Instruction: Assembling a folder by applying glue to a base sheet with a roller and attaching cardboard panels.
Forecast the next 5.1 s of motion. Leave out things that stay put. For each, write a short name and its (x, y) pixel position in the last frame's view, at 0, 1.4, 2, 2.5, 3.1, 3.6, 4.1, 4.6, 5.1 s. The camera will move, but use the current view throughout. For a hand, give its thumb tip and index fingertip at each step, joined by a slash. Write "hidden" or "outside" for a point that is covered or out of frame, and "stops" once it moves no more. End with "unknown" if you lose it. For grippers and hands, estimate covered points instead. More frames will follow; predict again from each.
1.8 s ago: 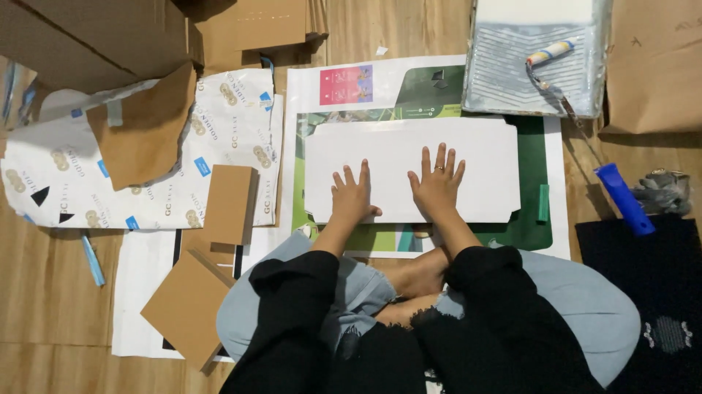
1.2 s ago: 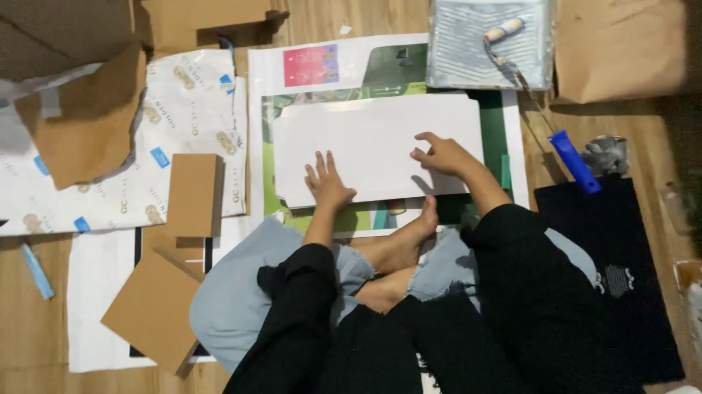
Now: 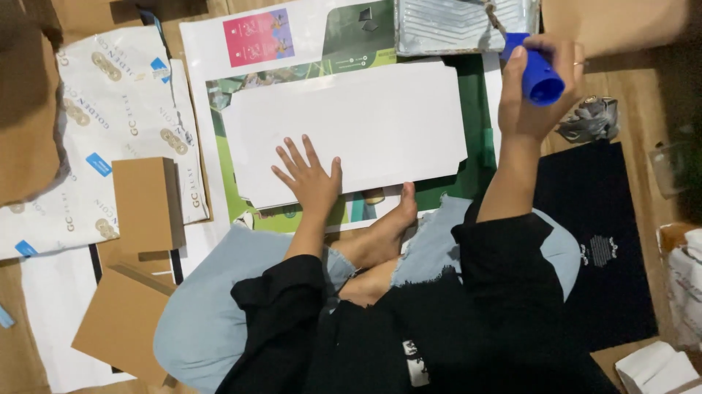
paint roller with blue handle: (516, 46) (569, 29) (553, 61) (523, 57) (504, 59) (489, 64) (498, 79) (498, 88) (440, 72)
left hand: (337, 158)/(303, 135) (337, 156)/(312, 130) (349, 168)/(317, 137) (344, 168)/(317, 141) (345, 165)/(317, 140) (346, 164)/(318, 140) (357, 170)/(319, 142) (365, 185)/(317, 143) (277, 204)/(257, 157)
right hand: (519, 48)/(527, 44) (551, 52)/(566, 36) (528, 73)/(526, 72) (473, 77)/(494, 61) (472, 84)/(474, 82) (424, 89)/(440, 95) (429, 107)/(457, 81) (460, 84)/(469, 81) (417, 102)/(415, 87)

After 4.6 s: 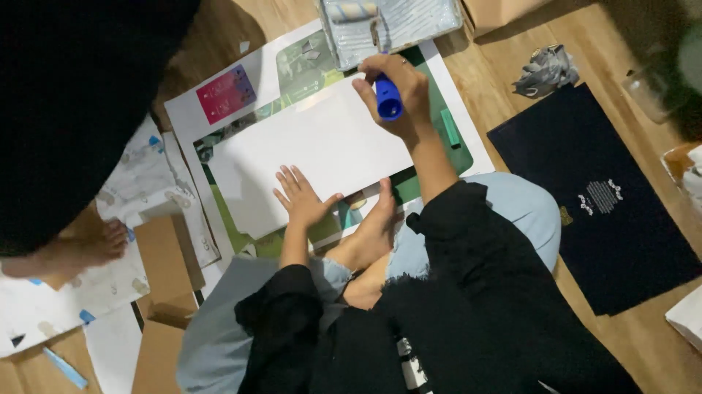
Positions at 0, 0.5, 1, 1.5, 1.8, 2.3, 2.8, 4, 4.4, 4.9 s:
paint roller with blue handle: (384, 72) (355, 73) (347, 82) (380, 86) (287, 149) (420, 71) (369, 130) (335, 152) (330, 136) (326, 105)
left hand: (341, 192)/(291, 166) (271, 229)/(244, 192) (260, 219)/(243, 198) (241, 198)/(250, 196) (231, 201)/(228, 197) (227, 195)/(203, 188) (236, 186)/(209, 182) (259, 195)/(227, 187) (278, 182)/(242, 170) (297, 166)/(269, 133)
right hand: (356, 80)/(363, 74) (349, 105)/(340, 93) (374, 81)/(381, 67) (384, 21)/(399, 40) (295, 112)/(307, 107) (434, 8)/(439, 18) (384, 75)/(392, 81) (313, 123)/(320, 125) (301, 118)/(316, 111) (294, 89)/(311, 81)

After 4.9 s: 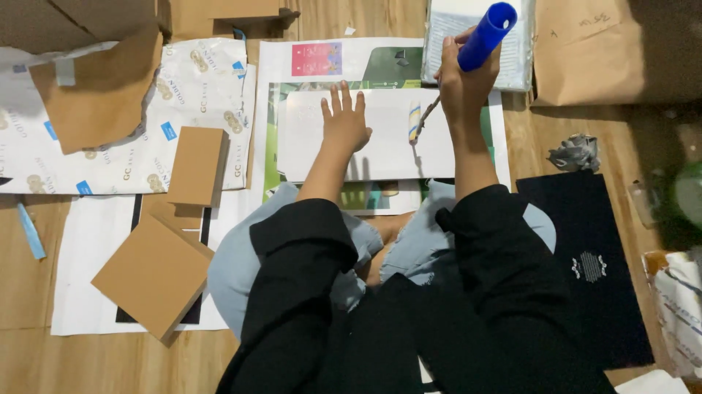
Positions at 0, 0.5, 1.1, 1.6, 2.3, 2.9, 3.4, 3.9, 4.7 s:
paint roller with blue handle: (464, 61) (507, 77) (520, 76) (428, 89) (481, 79) (479, 78) (490, 81) (512, 82) (493, 79)
left hand: (367, 130)/(357, 94) (282, 111)/(278, 93) (273, 159)/(281, 112) (272, 154)/(287, 113) (287, 128)/(292, 112) outside/(462, 43) outside/(473, 35) (324, 24)/(337, 69) (276, 138)/(267, 136)
right hand: (449, 39)/(465, 38) (536, 31)/(558, 29) (550, 32)/(556, 47) (451, 50)/(463, 47) (509, 34)/(524, 30) (489, 39)/(506, 40) (506, 38)/(521, 41) (543, 36)/(560, 38) (526, 29)/(545, 31)

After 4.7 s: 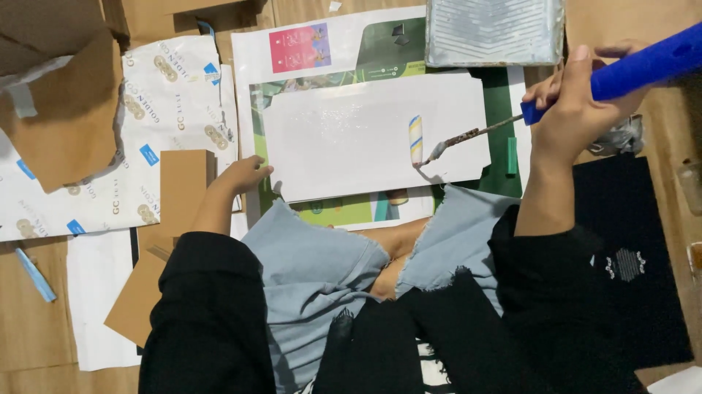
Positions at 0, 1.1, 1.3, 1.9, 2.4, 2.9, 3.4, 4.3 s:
paint roller with blue handle: (531, 113) (481, 126) (515, 120) (436, 137) (534, 148) (575, 153) (512, 158) (469, 211)
left hand: (271, 166)/(261, 159) (274, 164)/(269, 162) (273, 164)/(268, 162) (247, 139)/(246, 136) (288, 161)/(283, 175) (296, 181)/(284, 197) (465, 209)/(465, 198) (445, 229)/(417, 215)
right hand: (578, 48)/(607, 52) (513, 70)/(535, 72) (565, 59)/(587, 61) (467, 89)/(487, 91) (574, 102)/(576, 124) (620, 104)/(651, 105) (552, 108)/(578, 112) (495, 171)/(516, 173)

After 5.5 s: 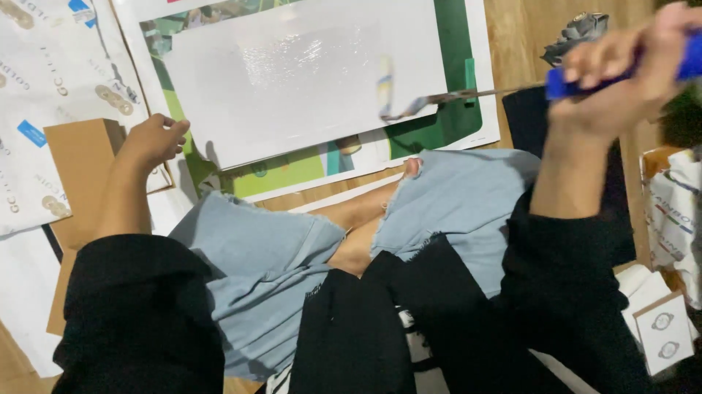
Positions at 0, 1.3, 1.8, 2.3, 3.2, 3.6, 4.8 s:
paint roller with blue handle: (558, 83) (547, 0) (596, 18) (654, 40) outside (655, 47) hidden
left hand: (185, 120)/(174, 127) (214, 140)/(184, 120) (217, 139)/(189, 120) (211, 142)/(190, 118) (213, 152)/(186, 113) (219, 148)/(187, 111) (202, 133)/(175, 119)
right hand: (653, 29)/(615, 66) outside unknown

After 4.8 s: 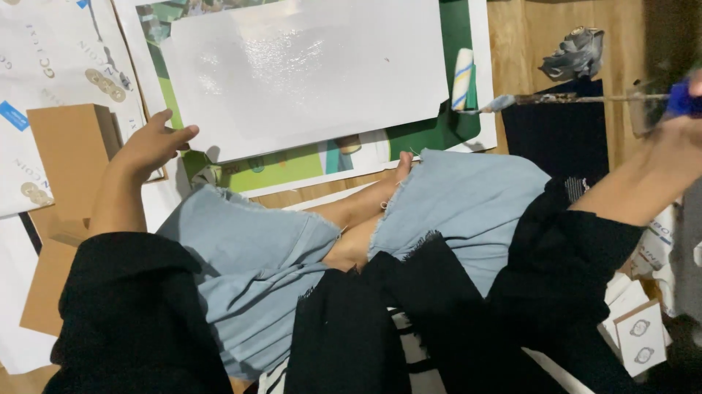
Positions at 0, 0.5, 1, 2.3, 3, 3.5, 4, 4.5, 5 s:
paint roller with blue handle: hidden (376, 92) (325, 106) (258, 53) (249, 2) outside outside (577, 34) (583, 39)
left hand: (196, 128)/(167, 112) (180, 113)/(178, 118) (91, 94)/(108, 92) (60, 93)/(77, 88) (149, 113)/(163, 114) (144, 114)/(150, 110) (187, 125)/(180, 114) (186, 122)/(176, 113) (190, 129)/(183, 118)

